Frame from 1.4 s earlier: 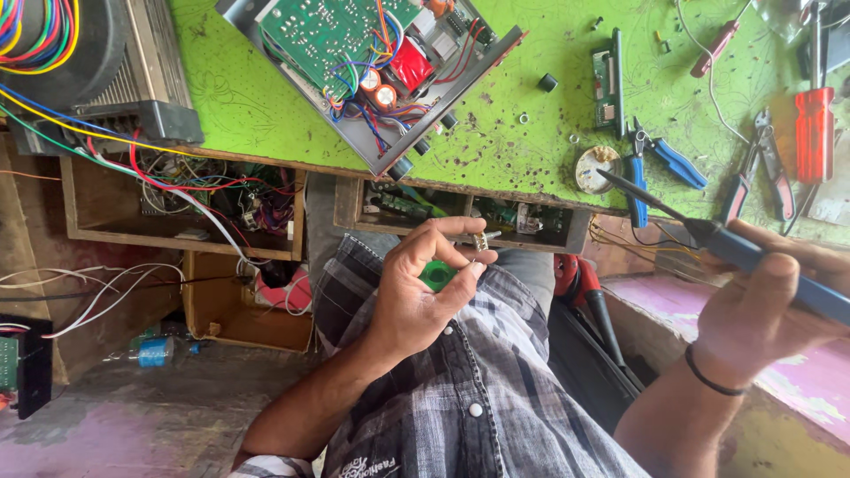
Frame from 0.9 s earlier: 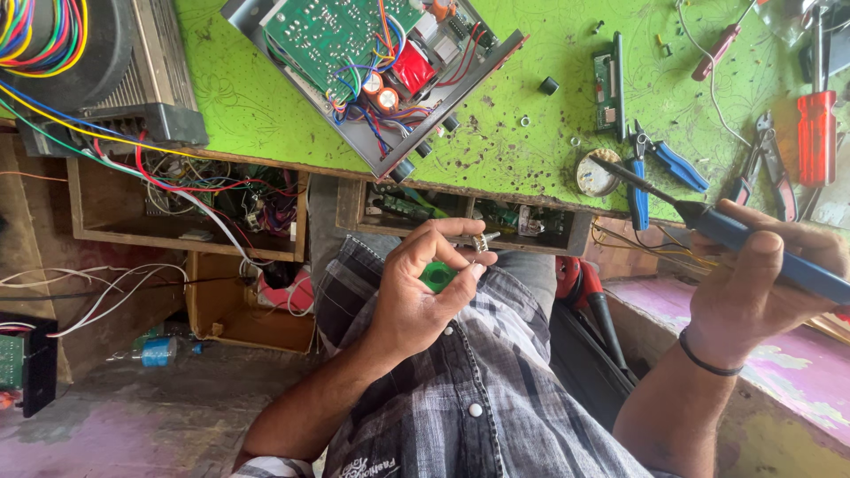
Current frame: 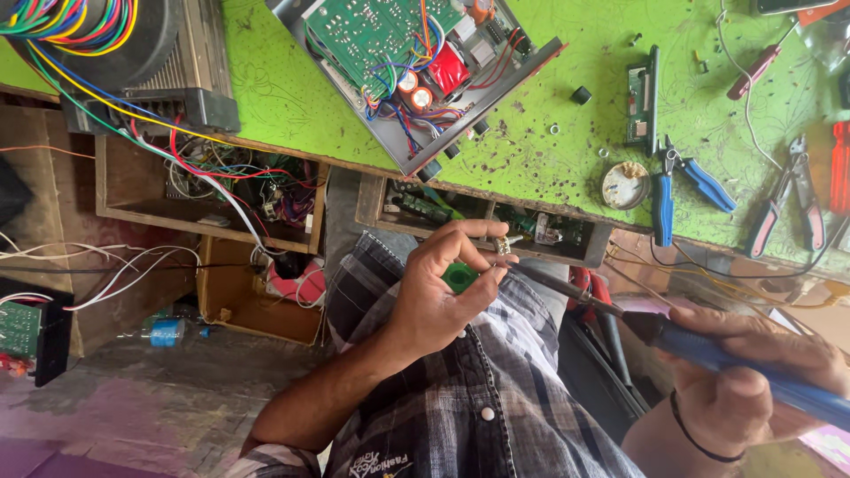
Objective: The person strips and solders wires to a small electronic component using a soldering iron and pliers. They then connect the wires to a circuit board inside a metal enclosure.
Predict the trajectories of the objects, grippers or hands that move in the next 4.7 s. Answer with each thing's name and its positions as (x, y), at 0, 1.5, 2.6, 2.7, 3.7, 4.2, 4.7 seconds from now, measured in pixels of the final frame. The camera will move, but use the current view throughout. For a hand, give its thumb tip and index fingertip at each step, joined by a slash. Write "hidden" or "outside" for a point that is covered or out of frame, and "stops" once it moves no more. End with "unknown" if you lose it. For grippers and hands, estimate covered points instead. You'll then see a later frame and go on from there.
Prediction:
blue soldering iron: (684, 341) (682, 334) outside outside hidden hidden hidden
small metal potentiometer: (503, 246) (503, 249) (491, 243) (492, 244) (527, 251) (575, 259) (537, 160)
small green solder spool: (458, 276) (458, 279) (435, 267) (435, 267) (485, 270) (523, 271) (523, 69)
left hand: (500, 271)/(483, 275) (498, 274)/(482, 277) (481, 260)/(471, 265) (480, 261)/(470, 264) (531, 272)/(510, 274) (565, 282)/(553, 281) (587, 76)/(563, 18)
right hand: (752, 370)/(743, 351) (753, 360)/(752, 336) unknown

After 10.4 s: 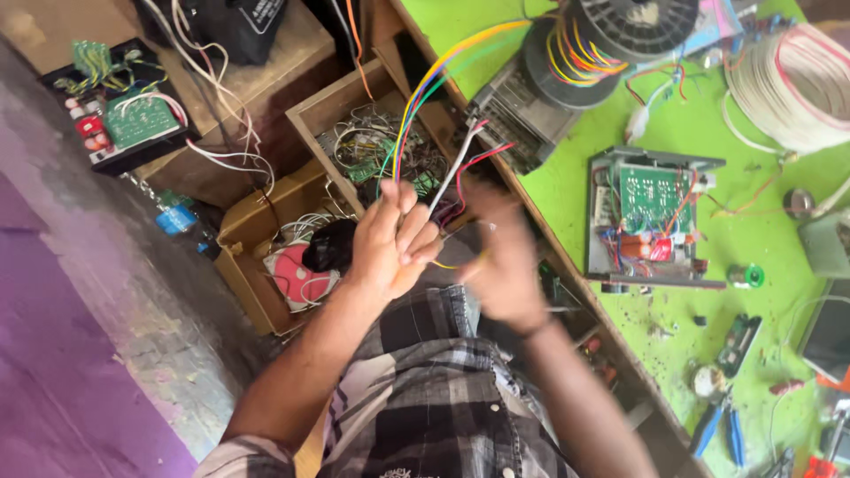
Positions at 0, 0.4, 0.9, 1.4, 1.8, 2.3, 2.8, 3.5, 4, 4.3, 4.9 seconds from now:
bunch of yellow, green and blue wires: (397, 179) (403, 186) (445, 262) (461, 286) (475, 284) (455, 289) (460, 297) (452, 316) (517, 291) (519, 254) (517, 289)
left hand: (383, 177)/(403, 208) (321, 43)/(332, 87) (442, 250)/(439, 246) (409, 319)/(399, 312) (472, 262)/(462, 233) (482, 293)/(477, 318) (399, 210)/(406, 238) (426, 245)/(426, 272) (527, 320)/(540, 312) (527, 285)/(535, 288) (539, 332)/(544, 328)
right hand: (453, 256)/(480, 203) outside/(587, 450) (650, 475)/(635, 458) (553, 441)/(545, 437) (564, 447)/(558, 448) (538, 402)/(531, 402) (593, 447)/(583, 437) (552, 370)/(534, 363) (458, 382)/(461, 378) (560, 367)/(545, 362) (530, 345)/(527, 337)

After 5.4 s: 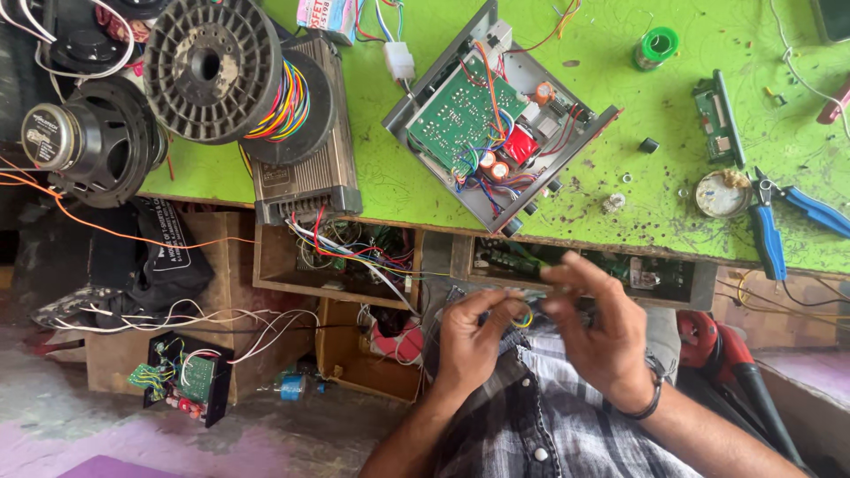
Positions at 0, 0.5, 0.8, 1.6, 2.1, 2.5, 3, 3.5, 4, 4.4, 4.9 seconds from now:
bunch of yellow, green and blue wires: (458, 281) (457, 287) (458, 285) (472, 288) (471, 292) (481, 287) (436, 241) (443, 246) (445, 247) (443, 247) (488, 298)
left hand: (516, 305)/(522, 297) (517, 303)/(525, 302) (513, 303)/(518, 311) (523, 316)/(534, 288) (524, 326)/(526, 315) (518, 313)/(518, 309) (406, 146)/(403, 147) (414, 153)/(410, 154) (416, 152)/(411, 153) (411, 150)/(407, 148) (579, 325)/(577, 328)
right hand: (545, 300)/(561, 266) (545, 319)/(539, 306) (531, 325)/(527, 312) (542, 314)/(538, 304) (540, 325)/(526, 306) (540, 314)/(531, 301) (523, 62)/(516, 48) (526, 51)/(518, 35) (514, 61)/(517, 47) outside (593, 331)/(590, 298)

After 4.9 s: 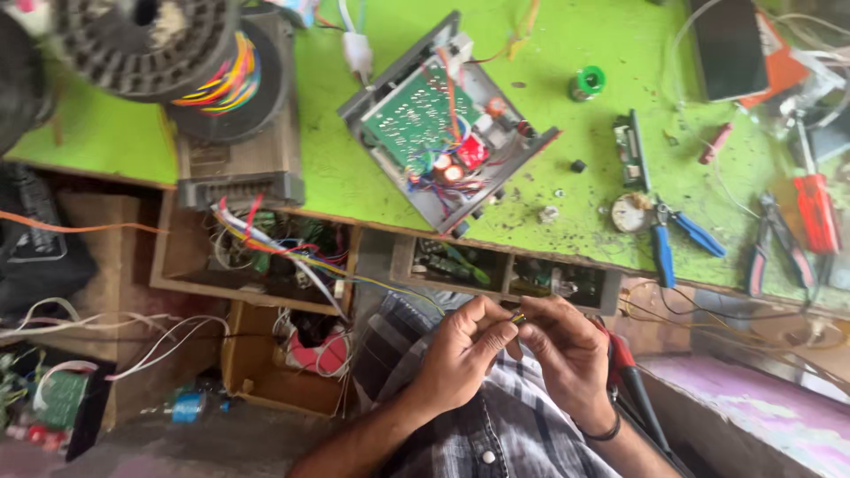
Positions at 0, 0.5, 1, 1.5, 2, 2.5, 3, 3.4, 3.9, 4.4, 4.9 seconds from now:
bunch of yellow, green and blue wires: (428, 300) (433, 290) (407, 282) (393, 275) (407, 278) stops
pink and black wire stripper: (774, 239) (774, 239) (774, 239) (774, 239) (774, 239) (774, 239) (774, 239) (774, 239) (786, 227) (564, 318) (529, 321)
blue-handled cutters: (672, 234) (672, 234) (672, 234) (672, 234) (687, 228) (726, 252) (722, 241) (688, 220) (703, 200) stops
round flux tin: (632, 212) (632, 212) (632, 212) (632, 212) (639, 204) (643, 187) (600, 211) stops
narrow circuit module with black faceplate: (631, 150) (631, 150) (631, 150) (631, 150) (635, 144) (635, 127) stops
left hand: (512, 326)/(509, 329) (494, 323)/(492, 328) (496, 295)/(494, 293) (456, 292)/(461, 294) (483, 297)/(484, 300) (499, 287)/(497, 291) (491, 294)/(493, 293) (495, 307)/(495, 308) (493, 301)/(492, 296) (502, 308)/(501, 301) (496, 312)/(491, 311)
right hand: (524, 332)/(522, 301) (519, 323)/(537, 302) (643, 289)/(753, 291) (562, 261)/(571, 256) (583, 249)/(601, 225) (622, 208)/(670, 180) (607, 228)/(673, 184) (659, 239)/(723, 211) (773, 258)/(804, 253) (541, 348)/(544, 320) (521, 344)/(530, 298)

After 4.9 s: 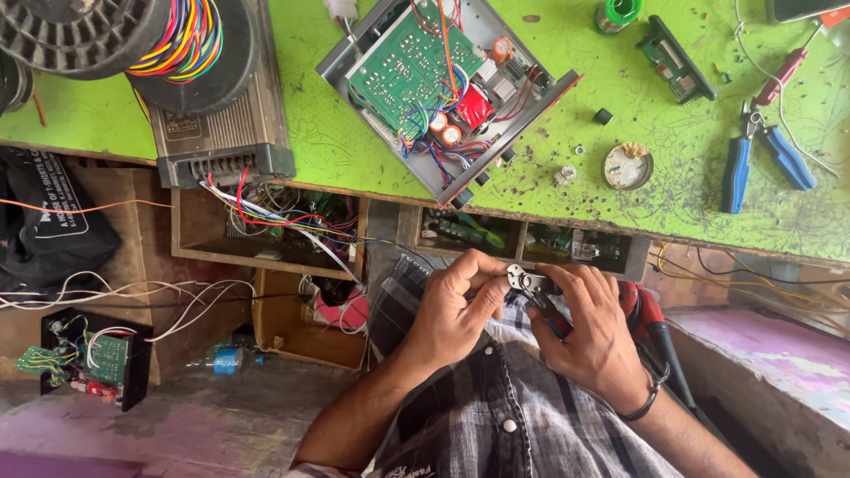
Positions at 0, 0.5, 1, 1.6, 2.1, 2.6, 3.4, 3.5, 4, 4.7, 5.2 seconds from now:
pink and black wire stripper: (538, 297) (537, 298) (533, 299) (556, 286) (529, 256) (536, 264) (529, 296) (529, 297) (529, 298) (523, 298) (522, 285)
left hand: (508, 281)/(502, 279) (503, 279)/(498, 277) (502, 277)/(498, 277) (490, 278)/(494, 282) (498, 280)/(500, 271) (501, 280)/(494, 280) (494, 269)/(492, 265) (500, 275)/(498, 273) (502, 280)/(495, 277) (494, 285)/(490, 280) (472, 270)/(481, 255)
right hand: (535, 313)/(545, 265) (540, 322)/(541, 283) (537, 322)/(537, 290) (535, 320)/(526, 301) (508, 282)/(508, 281) (513, 282)/(512, 281) (520, 309)/(530, 262) (519, 310)/(529, 263) (527, 322)/(529, 278) (528, 328)/(536, 302) (516, 308)/(520, 269)

